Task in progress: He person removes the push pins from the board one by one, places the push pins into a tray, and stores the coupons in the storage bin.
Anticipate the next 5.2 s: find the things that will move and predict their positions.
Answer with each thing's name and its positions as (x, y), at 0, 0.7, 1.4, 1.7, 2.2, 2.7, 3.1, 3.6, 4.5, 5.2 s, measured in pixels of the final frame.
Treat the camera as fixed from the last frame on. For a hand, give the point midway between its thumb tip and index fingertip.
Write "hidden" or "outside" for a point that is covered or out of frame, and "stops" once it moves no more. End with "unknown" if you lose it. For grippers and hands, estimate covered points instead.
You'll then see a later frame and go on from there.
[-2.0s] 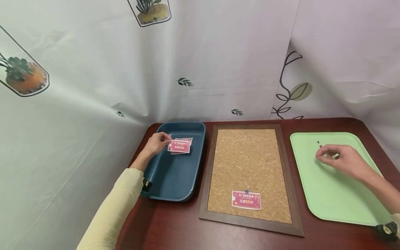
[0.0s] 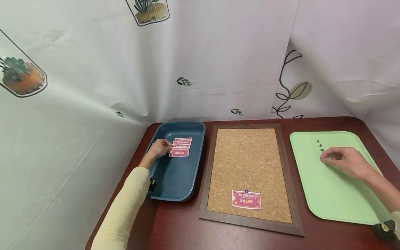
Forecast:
left hand: (167, 148) (163, 141) (170, 130) (176, 130) (185, 132) (197, 137) (207, 146) (222, 162) (236, 190) (236, 196)
right hand: (323, 161) (328, 159) (327, 157) (328, 155) (335, 149) (324, 139) (302, 142) (267, 166) (247, 191) (245, 193)

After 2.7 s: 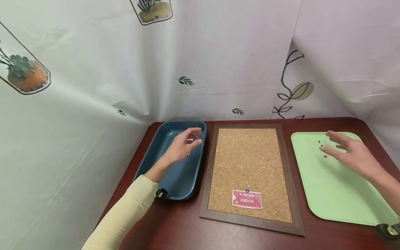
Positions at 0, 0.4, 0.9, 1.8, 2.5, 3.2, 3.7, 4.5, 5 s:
left hand: (198, 136) (209, 145) (223, 161) (237, 190) (237, 195) (236, 195) (235, 197) (232, 193) (230, 192)
right hand: (325, 140) (303, 143) (268, 166) (247, 190) stops

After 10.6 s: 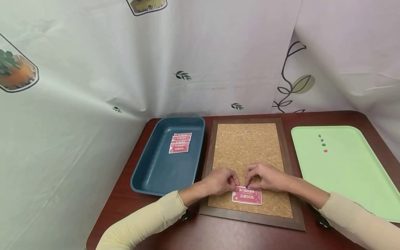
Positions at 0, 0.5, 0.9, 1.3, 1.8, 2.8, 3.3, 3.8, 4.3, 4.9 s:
pink coupon: (247, 195) (247, 195) (247, 195) (247, 195) (247, 195) (247, 196) (246, 196) (242, 189) (237, 179) (219, 162)
blue push pin: (248, 187) (248, 187) (247, 186) (247, 186) (248, 186) (247, 185) (250, 181) (251, 179) (254, 173) (271, 165)
left hand: (235, 191) (235, 191) (235, 191) (235, 191) (235, 191) (235, 191) (235, 190) (232, 184) (227, 174) (209, 155)
right hand: (245, 190) (247, 190) (246, 190) (247, 190) (248, 189) (248, 188) (250, 184) (252, 182) (255, 176) (272, 168)

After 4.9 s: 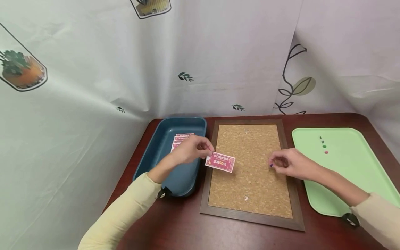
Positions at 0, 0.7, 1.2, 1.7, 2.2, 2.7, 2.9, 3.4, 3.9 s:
pink coupon: (220, 162) (197, 146) (185, 144) (179, 148) (179, 151) stops
blue push pin: (271, 165) (294, 159) (309, 158) (315, 158) (318, 159) (319, 160) (319, 160) (323, 158) (326, 157)
left hand: (210, 155) (186, 140) (174, 139) (167, 143) stops
right hand: (272, 168) (297, 161) (312, 161) (319, 161) (323, 161) (323, 161) (325, 161) (327, 160) (329, 158)

